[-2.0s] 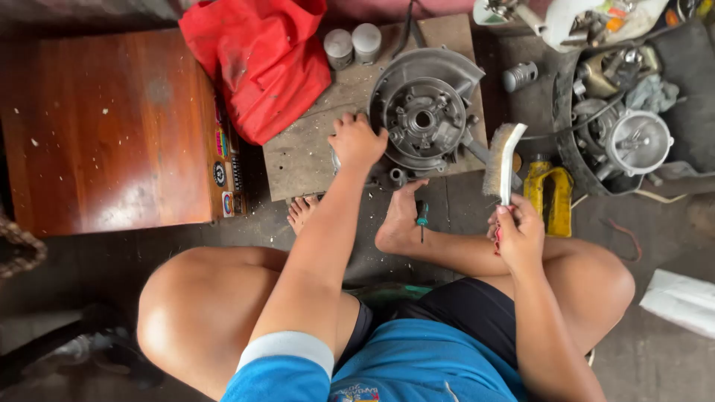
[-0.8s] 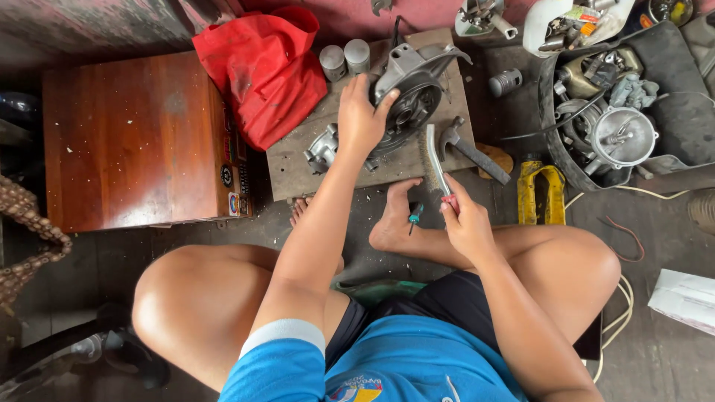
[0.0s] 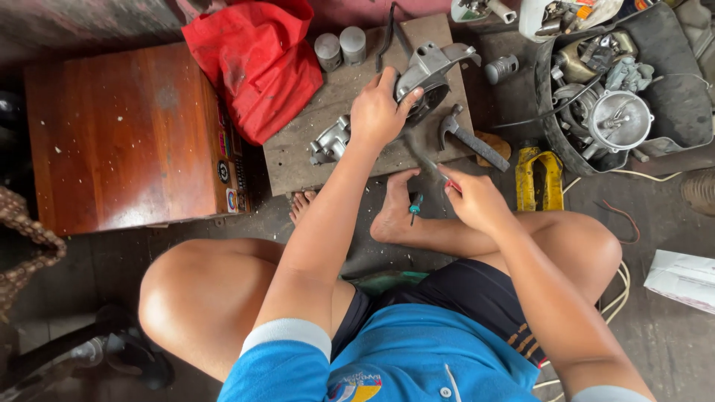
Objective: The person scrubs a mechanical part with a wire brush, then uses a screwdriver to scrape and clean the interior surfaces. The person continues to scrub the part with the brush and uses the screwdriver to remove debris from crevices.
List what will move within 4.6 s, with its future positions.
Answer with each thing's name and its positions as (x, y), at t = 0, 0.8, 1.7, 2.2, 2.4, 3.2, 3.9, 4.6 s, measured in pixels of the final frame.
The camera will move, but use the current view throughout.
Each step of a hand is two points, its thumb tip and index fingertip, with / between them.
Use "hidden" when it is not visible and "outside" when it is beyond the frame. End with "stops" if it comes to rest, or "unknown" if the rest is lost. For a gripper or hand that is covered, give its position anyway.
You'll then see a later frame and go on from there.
grey metal engine casing: (411, 95) (409, 92) (415, 95) (415, 98) (414, 99) (402, 88) (397, 86) (405, 100)
wire brush with red handle: (431, 165) (456, 128) (430, 138) (449, 160) (458, 171) (408, 157) (410, 133) (419, 124)
left hand: (419, 90)/(393, 86) (417, 87)/(391, 82) (420, 92)/(395, 87) (421, 93)/(392, 90) (422, 93)/(394, 89) (401, 63)/(378, 49) (393, 49)/(374, 57) (398, 85)/(373, 85)
right hand: (451, 188)/(436, 168) (472, 136)/(448, 121) (448, 172)/(439, 146) (461, 185)/(448, 190) (462, 193)/(461, 188) (416, 190)/(421, 186) (405, 159)/(410, 162) (408, 156)/(414, 120)

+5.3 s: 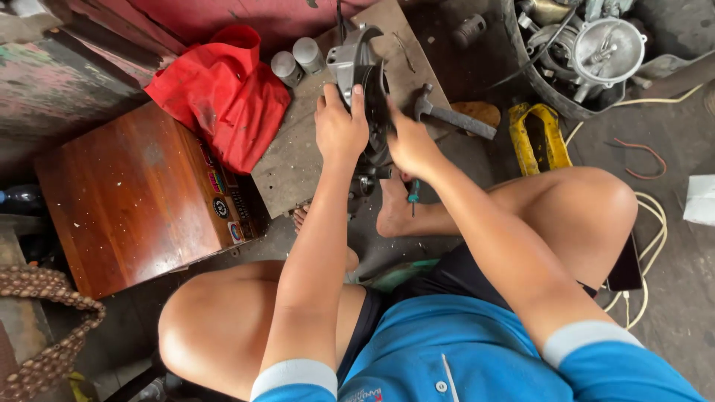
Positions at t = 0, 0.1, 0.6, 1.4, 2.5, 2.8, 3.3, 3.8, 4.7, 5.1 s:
grey metal engine casing: (369, 103) (367, 103) (357, 116) (355, 113) (355, 110) (365, 106) (366, 108) (377, 108) (357, 112) (357, 111)
wire brush with red handle: (388, 106) (383, 111) (372, 113) (371, 106) (389, 125) (400, 124) (401, 109) (412, 121) (409, 112) (403, 117)
left hand: (356, 88)/(335, 89) (352, 86)/(330, 90) (334, 94)/(318, 96) (330, 86)/(312, 87) (323, 82)/(317, 85) (341, 79)/(331, 88) (352, 87)/(333, 89) (364, 84)/(348, 91) (319, 87)/(299, 88) (324, 85)/(307, 86)
right hand: (386, 135)/(381, 98) (382, 151)/(377, 111) (378, 152)/(369, 118) (382, 142)/(377, 104) (404, 158)/(397, 125) (415, 153)/(406, 122) (404, 139)/(400, 103) (425, 145)/(412, 111) (417, 141)/(416, 107) (416, 144)/(411, 112)

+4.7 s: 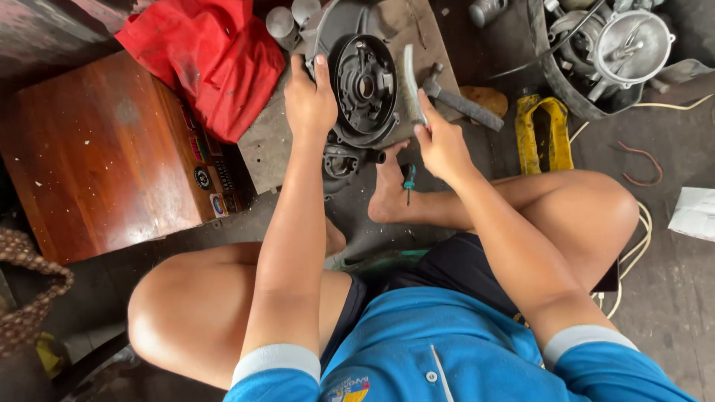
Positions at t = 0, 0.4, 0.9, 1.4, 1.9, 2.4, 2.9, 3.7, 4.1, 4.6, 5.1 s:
grey metal engine casing: (357, 89) (358, 89) (374, 88) (349, 94) (378, 85) (389, 90) (377, 92) (366, 91) (358, 92) (366, 93) (365, 90)
wire brush with red handle: (414, 95) (407, 100) (412, 116) (410, 121) (417, 102) (414, 113) (406, 99) (382, 103) (380, 104) (381, 123) (387, 135)
left hand: (318, 57)/(294, 55) (324, 55)/(304, 53) (349, 51)/(334, 58) (312, 59)/(287, 57) (367, 77)/(348, 63) (379, 71)/(354, 57) (360, 65)/(336, 60) (342, 62)/(319, 58) (336, 63)/(315, 59) (343, 61)/(317, 58) (337, 58)/(312, 57)
right hand: (419, 128)/(422, 90) (418, 131)/(417, 95) (422, 140)/(412, 97) (427, 146)/(417, 121) (425, 130)/(419, 102) (417, 156)/(412, 113) (408, 138)/(407, 97) (398, 148)/(388, 105) (390, 144)/(382, 100) (398, 167)/(388, 124) (394, 180)/(387, 135)

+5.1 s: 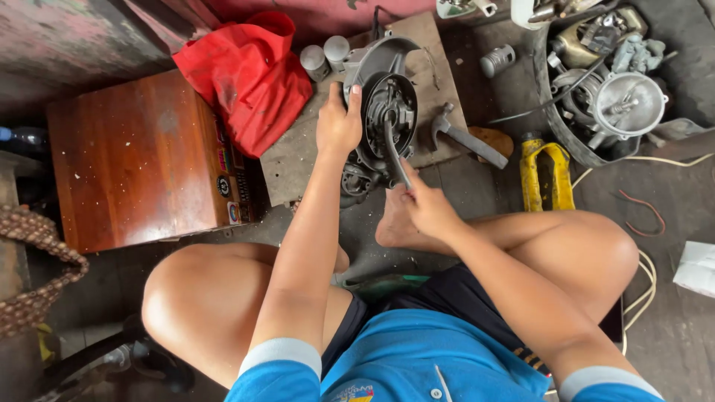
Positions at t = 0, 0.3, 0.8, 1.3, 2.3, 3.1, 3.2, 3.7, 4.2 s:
grey metal engine casing: (379, 116) (377, 118) (387, 113) (382, 119) (409, 117) (427, 109) (422, 103) (414, 108) (403, 124)
wire brush with red handle: (395, 159) (393, 128) (396, 139) (403, 175) (477, 124) (439, 135) (436, 127) (423, 121) (413, 141)
left hand: (357, 86)/(335, 85) (361, 87)/(339, 84) (371, 90)/(353, 86) (365, 89)/(350, 90) (405, 101)/(403, 98) (429, 111)/(417, 108) (425, 110)/(410, 107) (414, 111)/(404, 109) (402, 107)/(392, 105)
right hand: (399, 200)/(396, 158) (404, 165)/(397, 129) (399, 180)/(398, 139) (413, 203)/(406, 174) (493, 156)/(487, 131) (433, 154)/(443, 124) (429, 141)/(440, 113) (410, 158)/(422, 129) (411, 166)/(417, 136)

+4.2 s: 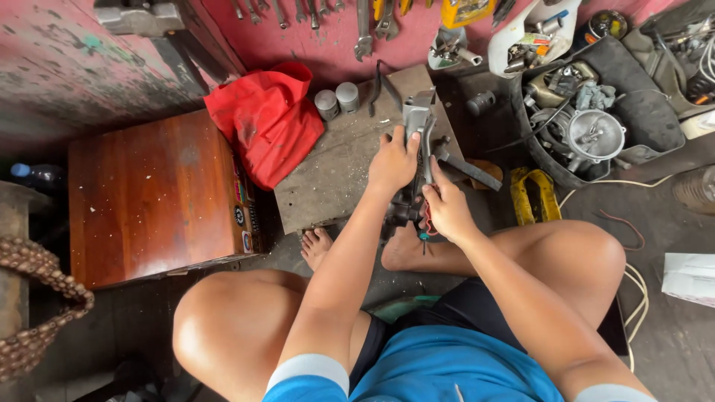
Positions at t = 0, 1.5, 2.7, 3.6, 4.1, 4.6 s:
wire brush with red handle: (427, 164) (426, 139) (463, 176) (449, 162) (451, 159) (472, 155)
left hand: (415, 136)/(404, 136) (408, 137)/(397, 136) (398, 142)/(388, 136) (408, 143)/(401, 139) (413, 142)/(406, 135) (430, 140)/(420, 139)
right hand: (427, 185)/(430, 160) (418, 161)/(420, 134) (465, 198)/(466, 194) (474, 193)/(459, 168) (476, 193)/(465, 169) (496, 186)/(483, 165)

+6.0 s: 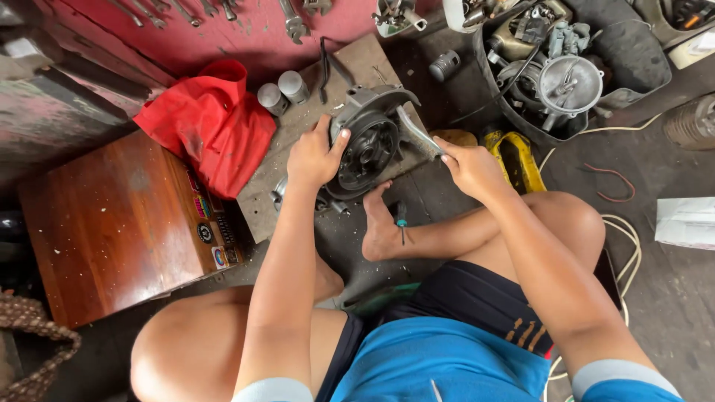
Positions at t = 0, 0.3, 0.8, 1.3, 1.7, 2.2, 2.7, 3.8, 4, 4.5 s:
wire brush with red handle: (425, 136) (426, 141) (438, 150) (433, 149) (433, 149) (413, 143) (417, 148) (422, 167) (387, 171) (362, 195)
left hand: (347, 132)/(331, 122) (356, 142)/(338, 132) (357, 145)/(338, 134) (350, 140)/(332, 128) (360, 141)/(341, 130) (356, 144)/(342, 136) (359, 150)/(354, 147) (348, 135)/(343, 127) (345, 132)/(335, 123) (348, 123)/(344, 124)
right hand: (446, 161)/(436, 150) (451, 164)/(439, 149) (459, 174)/(447, 160) (451, 167)/(440, 152) (452, 174)/(443, 156) (438, 179)/(425, 151) (447, 180)/(431, 153) (438, 195)/(428, 182) (400, 194)/(392, 163) (382, 227)/(373, 195)

